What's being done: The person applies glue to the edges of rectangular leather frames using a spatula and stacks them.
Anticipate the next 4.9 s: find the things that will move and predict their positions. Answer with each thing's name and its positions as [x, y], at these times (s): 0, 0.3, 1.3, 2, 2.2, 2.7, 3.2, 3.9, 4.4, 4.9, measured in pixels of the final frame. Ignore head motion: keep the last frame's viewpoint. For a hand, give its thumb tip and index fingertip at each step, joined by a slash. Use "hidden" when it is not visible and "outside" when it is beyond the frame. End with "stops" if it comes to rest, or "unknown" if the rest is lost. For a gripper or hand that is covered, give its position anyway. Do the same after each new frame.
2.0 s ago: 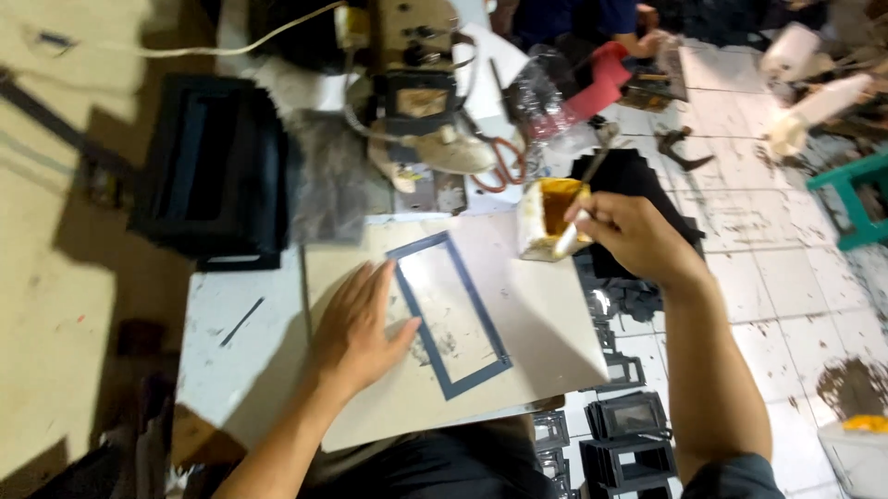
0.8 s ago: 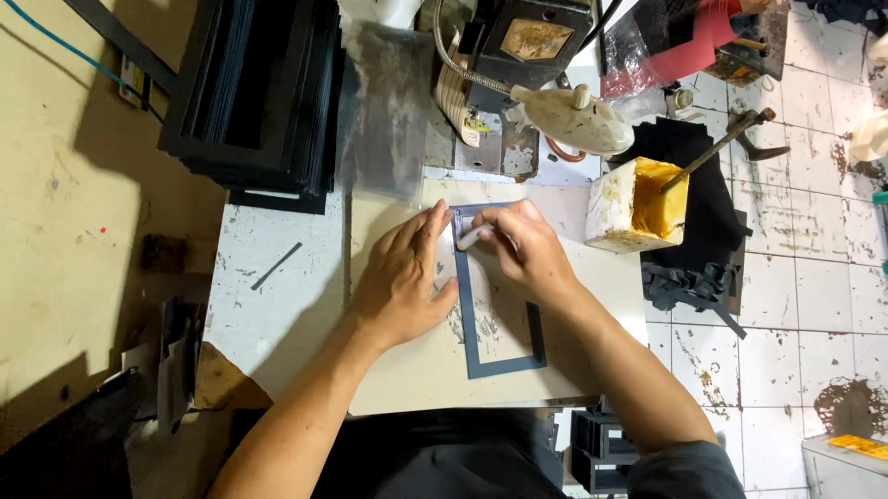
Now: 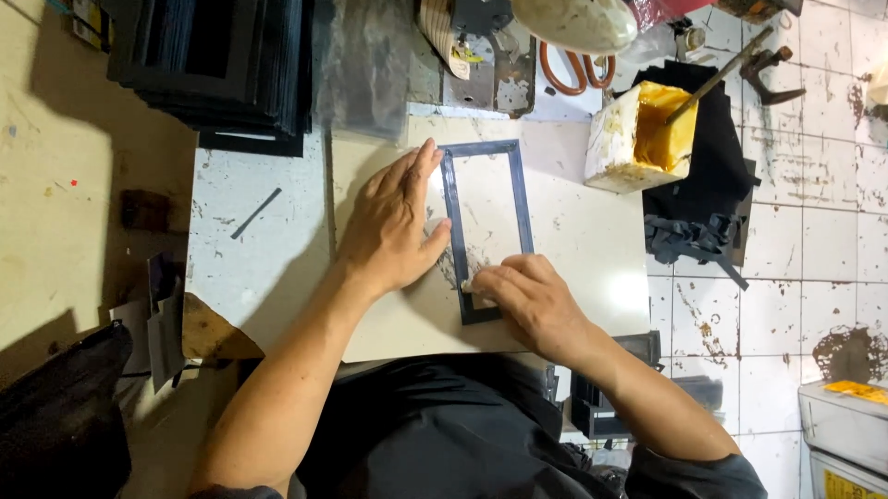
white glue spatula: [473, 286] [471, 309] [650, 133] [560, 233] [461, 244] [426, 241] [427, 285] [543, 198] [533, 126] [551, 137]
black rectangular leather frame: [488, 230] [488, 230] [488, 230] [488, 230] [488, 230] [488, 230] [488, 230] [488, 230] [492, 283] [485, 285]
left hand: [444, 222]/[422, 139] [443, 221]/[421, 139] [383, 294]/[394, 274] [395, 232]/[375, 175] [394, 235]/[375, 179] [401, 242]/[378, 179] [400, 239]/[376, 176] [407, 244]/[399, 197] [444, 334]/[425, 315] [407, 118]/[384, 63]
right hand: [494, 293]/[475, 278] [491, 335]/[474, 310] [678, 129]/[674, 118] [585, 222]/[579, 207] [478, 247]/[468, 231] [441, 247]/[426, 228] [433, 292]/[423, 279] [563, 221]/[556, 209] [527, 169]/[531, 138] [559, 245]/[562, 218]

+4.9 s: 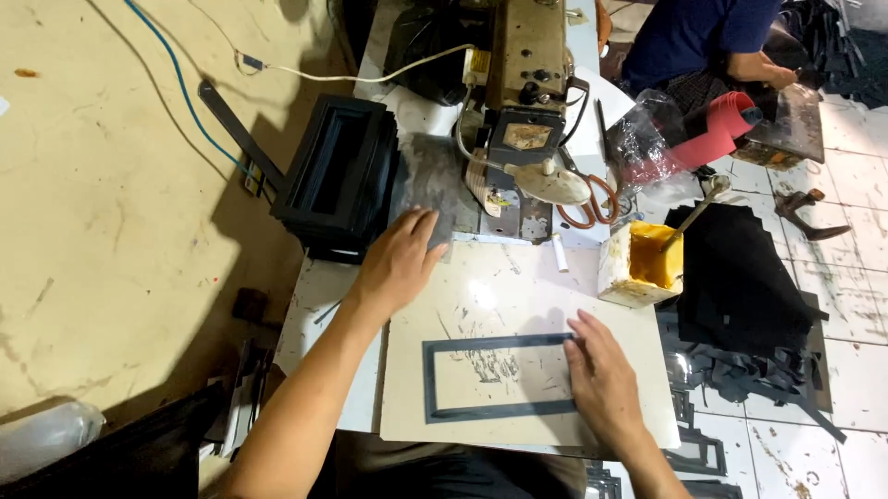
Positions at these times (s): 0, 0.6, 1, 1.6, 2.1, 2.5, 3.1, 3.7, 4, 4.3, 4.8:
black rectangular leather frame: [502, 377] [490, 393] stops
clear plastic sheet: [426, 187] [426, 187] [432, 194] [418, 165] [447, 231] [507, 320] outside [489, 404] stops
left hand: [441, 242]/[428, 208] [451, 245]/[440, 219] [442, 236]/[440, 233] [380, 135]/[379, 134] [380, 180]/[389, 181] [345, 123]/[356, 121] [453, 445]/[514, 397] [413, 418]/[417, 420] [426, 406]/[414, 422] stops
right hand: [569, 345]/[573, 322] [572, 358]/[571, 339] [517, 319]/[518, 297] [431, 231]/[424, 215] [500, 241]/[487, 245] [737, 391]/[741, 377] outside/[711, 483] [576, 414]/[586, 387] [578, 408]/[596, 390] [574, 405]/[593, 395] [570, 406]/[584, 397]

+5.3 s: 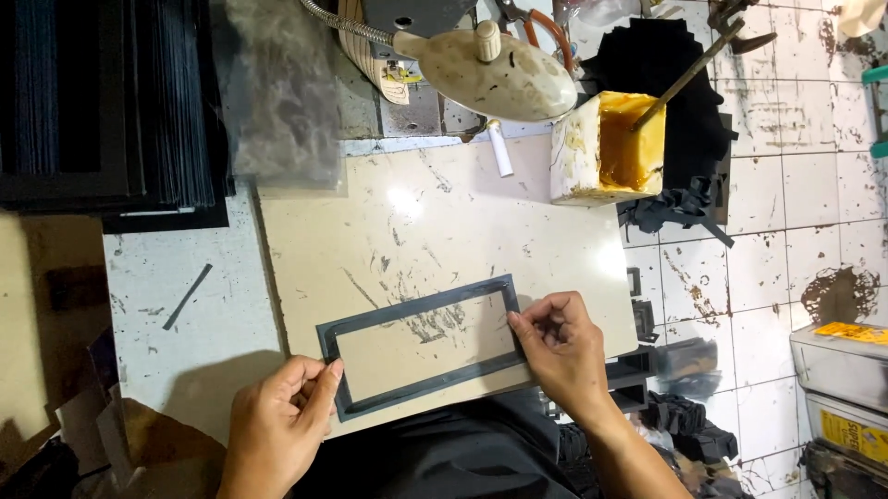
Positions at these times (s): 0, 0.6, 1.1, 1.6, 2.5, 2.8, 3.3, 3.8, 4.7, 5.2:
left hand: [339, 371]/[332, 389] [345, 367]/[327, 392] [346, 366]/[324, 388] [351, 374]/[325, 381] [524, 352]/[504, 293] [525, 353]/[511, 300] [424, 449]/[402, 425] [391, 453]/[360, 432] [373, 441]/[351, 418] [416, 428]/[390, 399]
right hand: [514, 319]/[531, 312] [510, 317]/[528, 314] [513, 314]/[528, 307] [534, 319]/[556, 295] [528, 319]/[552, 276] [526, 318]/[551, 279] [467, 354]/[496, 297] [377, 394]/[389, 324] [363, 369]/[366, 295] [428, 374]/[450, 309]

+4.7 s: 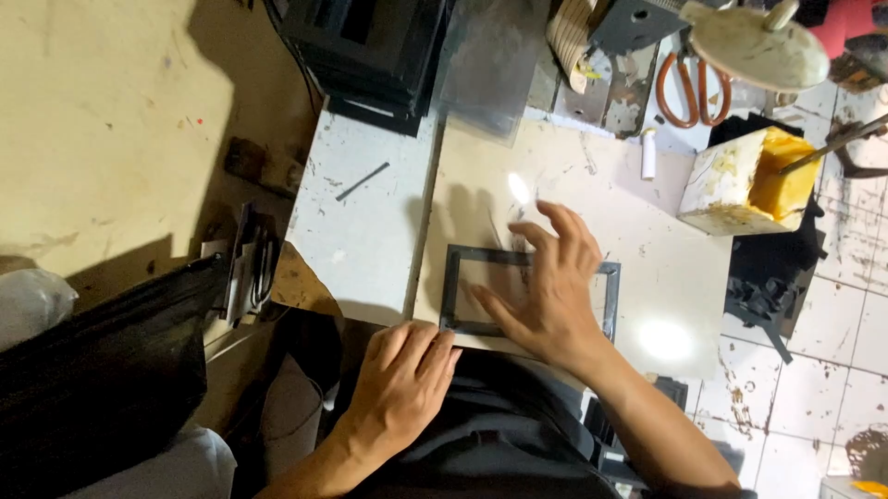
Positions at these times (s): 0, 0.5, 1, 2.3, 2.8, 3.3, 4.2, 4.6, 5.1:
left hand: [459, 359]/[449, 332] [491, 368]/[481, 332] [554, 372]/[555, 337] [520, 341]/[513, 312] [476, 307]/[467, 272] [505, 306]/[501, 269] [452, 299]/[442, 259] [458, 291]/[452, 245] [334, 236]/[330, 209]
right hand: [475, 293]/[513, 226] [516, 327]/[561, 272] [585, 334]/[644, 284] [553, 270]/[606, 218] [520, 266]/[566, 213] [536, 270]/[583, 223] [540, 259]/[564, 203] [555, 287]/[572, 217] [353, 341]/[366, 234]

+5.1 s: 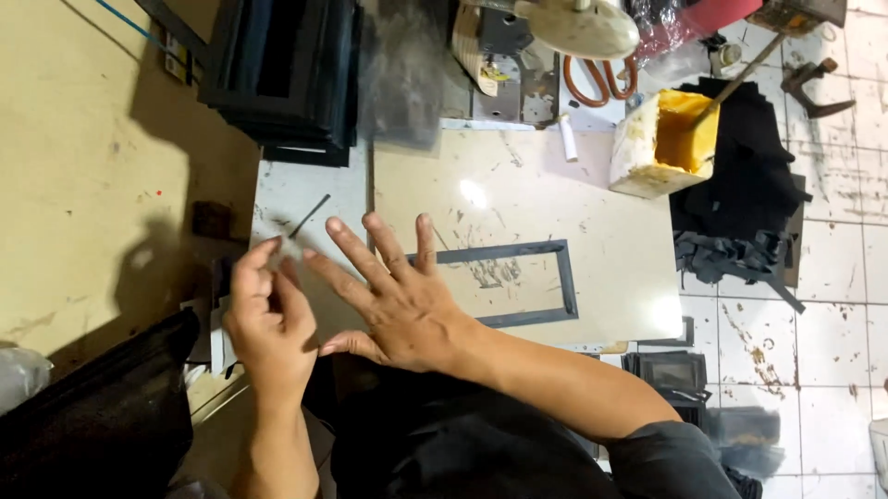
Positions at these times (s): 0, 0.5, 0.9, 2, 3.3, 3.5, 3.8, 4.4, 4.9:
black rectangular leather frame: [486, 288] [486, 288] [486, 288] [484, 280] [650, 349] [607, 338] [571, 322] [546, 314] [582, 299]
clear plastic sheet: [486, 288] [486, 288] [486, 288] [484, 280] [650, 349] [607, 338] [571, 322] [546, 314] [582, 299]
left hand: [291, 263]/[283, 241] [419, 285]/[401, 247] [404, 284]/[385, 264] [383, 267]/[365, 243] [536, 281]/[539, 258] [522, 288]/[524, 265] [508, 297]/[514, 271] [492, 306]/[492, 281] [494, 302]/[493, 281]
right hand: [323, 351]/[311, 255] [451, 289]/[471, 205] [540, 262]/[544, 196] [457, 373]/[479, 299] [663, 358]/[666, 347] [618, 349]/[621, 338] [581, 334]/[581, 319] [553, 329]/[552, 316] [575, 320]/[574, 308]

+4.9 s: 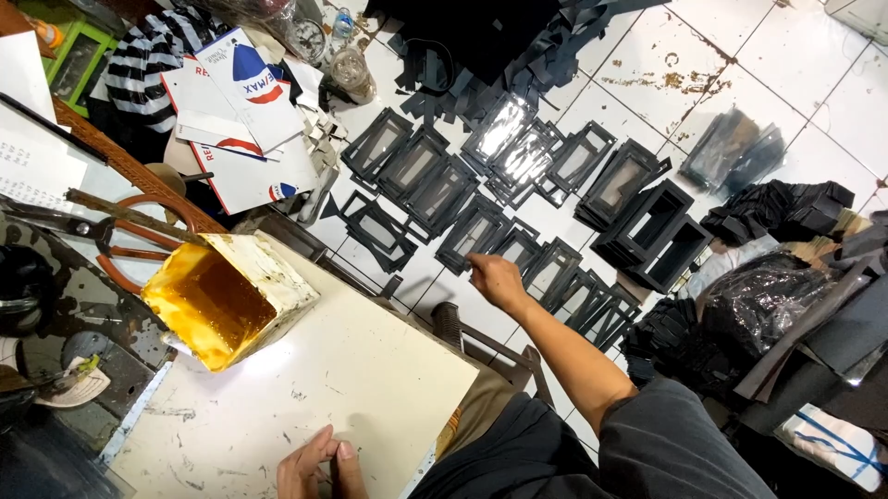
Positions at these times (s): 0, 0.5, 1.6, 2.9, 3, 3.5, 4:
white glue spatula: hidden hidden hidden [244, 406] [248, 413] [188, 312] [186, 261]
black rectangular leather frame: hidden hidden hidden outside outside outside [244, 472]
left hand: [345, 446]/[326, 434] [349, 432]/[334, 415] [246, 493]/[230, 486] outside outside outside [260, 454]/[186, 419]
right hand: [476, 270]/[467, 258] [458, 322]/[462, 321] [312, 429]/[278, 429] [264, 395]/[248, 373] [269, 397]/[256, 381] [216, 280]/[199, 255] [199, 242]/[183, 221]

